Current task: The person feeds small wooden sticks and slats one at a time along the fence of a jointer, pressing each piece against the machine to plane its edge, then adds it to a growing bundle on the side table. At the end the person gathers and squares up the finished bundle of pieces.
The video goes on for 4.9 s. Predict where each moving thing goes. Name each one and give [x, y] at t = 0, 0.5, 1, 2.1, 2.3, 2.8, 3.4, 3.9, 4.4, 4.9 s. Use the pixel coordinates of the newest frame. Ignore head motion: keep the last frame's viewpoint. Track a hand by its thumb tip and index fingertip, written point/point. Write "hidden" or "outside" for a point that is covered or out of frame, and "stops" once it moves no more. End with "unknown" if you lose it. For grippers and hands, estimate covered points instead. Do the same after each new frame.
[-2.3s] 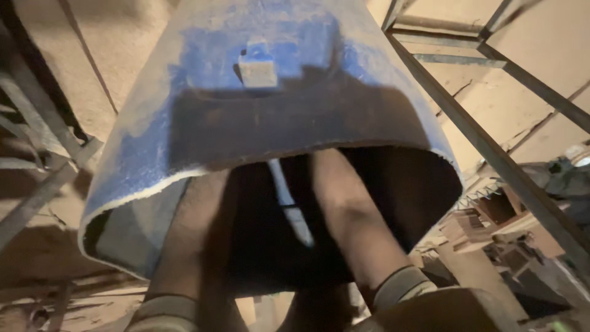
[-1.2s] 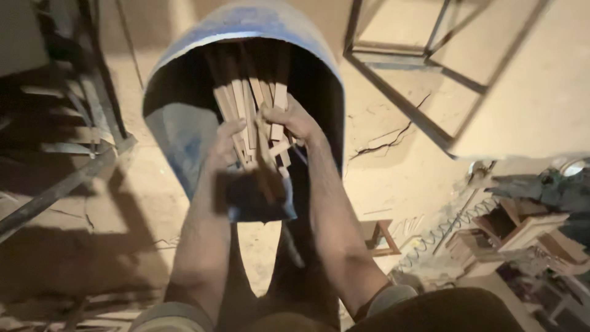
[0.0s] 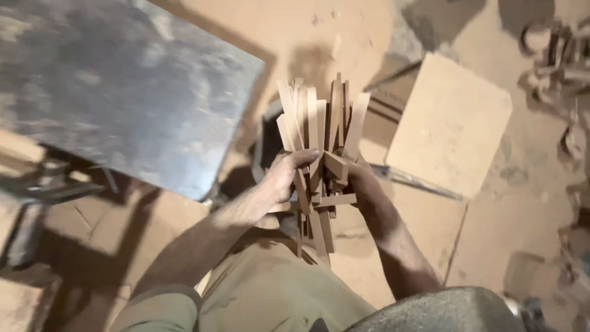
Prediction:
bundle of wooden slats: [318, 157] [175, 102] [164, 92] [171, 93] [165, 91] [169, 87] [151, 91] [142, 93] [144, 89] [170, 99]
flat wooden slat: hidden hidden [181, 95] [217, 73] [199, 63] [202, 50] [221, 43] [180, 59] hidden hidden
left hand: [310, 152]/[321, 152] [156, 99]/[172, 93] [147, 102]/[131, 85] [189, 162]/[155, 112] [185, 147]/[162, 114] [174, 132]/[136, 110] [137, 158]/[100, 123] [81, 108]/[21, 105] [127, 117]/[81, 96] [155, 132]/[114, 140]
right hand: [330, 161]/[322, 160] [184, 101]/[182, 76] [205, 100]/[199, 64] [244, 63]/[244, 53] [220, 83]/[215, 39] [194, 50]/[192, 45] [217, 25]/[215, 38] [179, 75]/[185, 64] outside [211, 72]/[226, 36]

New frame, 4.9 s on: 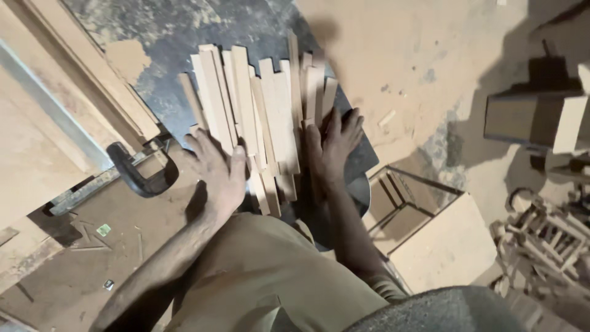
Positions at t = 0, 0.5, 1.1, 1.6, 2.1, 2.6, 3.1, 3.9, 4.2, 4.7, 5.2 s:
bundle of wooden slats: [263, 124] [262, 119] [264, 122] [261, 111] [277, 104] [274, 160] [299, 120] [297, 120] [272, 126] [267, 131] [259, 140]
left hand: [240, 152]/[197, 136] [260, 112]/[224, 98] [269, 118]/[251, 102] [261, 110]/[254, 91] [281, 157]/[248, 89] [274, 199]/[259, 124] [288, 160]/[273, 100] [297, 134]/[286, 99] [258, 98]/[259, 83] [242, 127]/[231, 116] [248, 135]/[241, 118]
right hand: [312, 127]/[342, 108] [263, 127]/[289, 96] [290, 112]/[286, 90] [274, 117]/[275, 89] [284, 161]/[311, 88] [282, 192]/[290, 135] [282, 158]/[302, 119] [283, 147]/[291, 115] [260, 140]/[264, 107] [240, 146]/[289, 89] [245, 145]/[288, 102]

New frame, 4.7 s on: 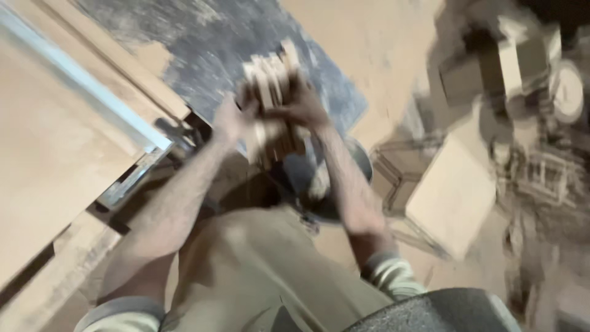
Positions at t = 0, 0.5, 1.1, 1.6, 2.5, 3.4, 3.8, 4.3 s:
bundle of wooden slats: [275, 106] [270, 117] [283, 97] [286, 91] [287, 83] [292, 84] [290, 90] [276, 95]
small wooden stick: hidden hidden [258, 110] [253, 107] [135, 96] [67, 37] outside hidden
left hand: [255, 104]/[242, 102] [261, 110]/[251, 100] [261, 114]/[249, 98] [256, 116]/[243, 97] [153, 108]/[127, 84] [85, 51]/[51, 21] outside [236, 83]/[229, 78]
right hand: [260, 112]/[287, 62] [260, 121]/[288, 75] [271, 117]/[295, 51] [276, 111]/[295, 41] [270, 99]/[294, 36] [281, 110]/[302, 50] [279, 111]/[302, 51] [265, 110]/[299, 45]

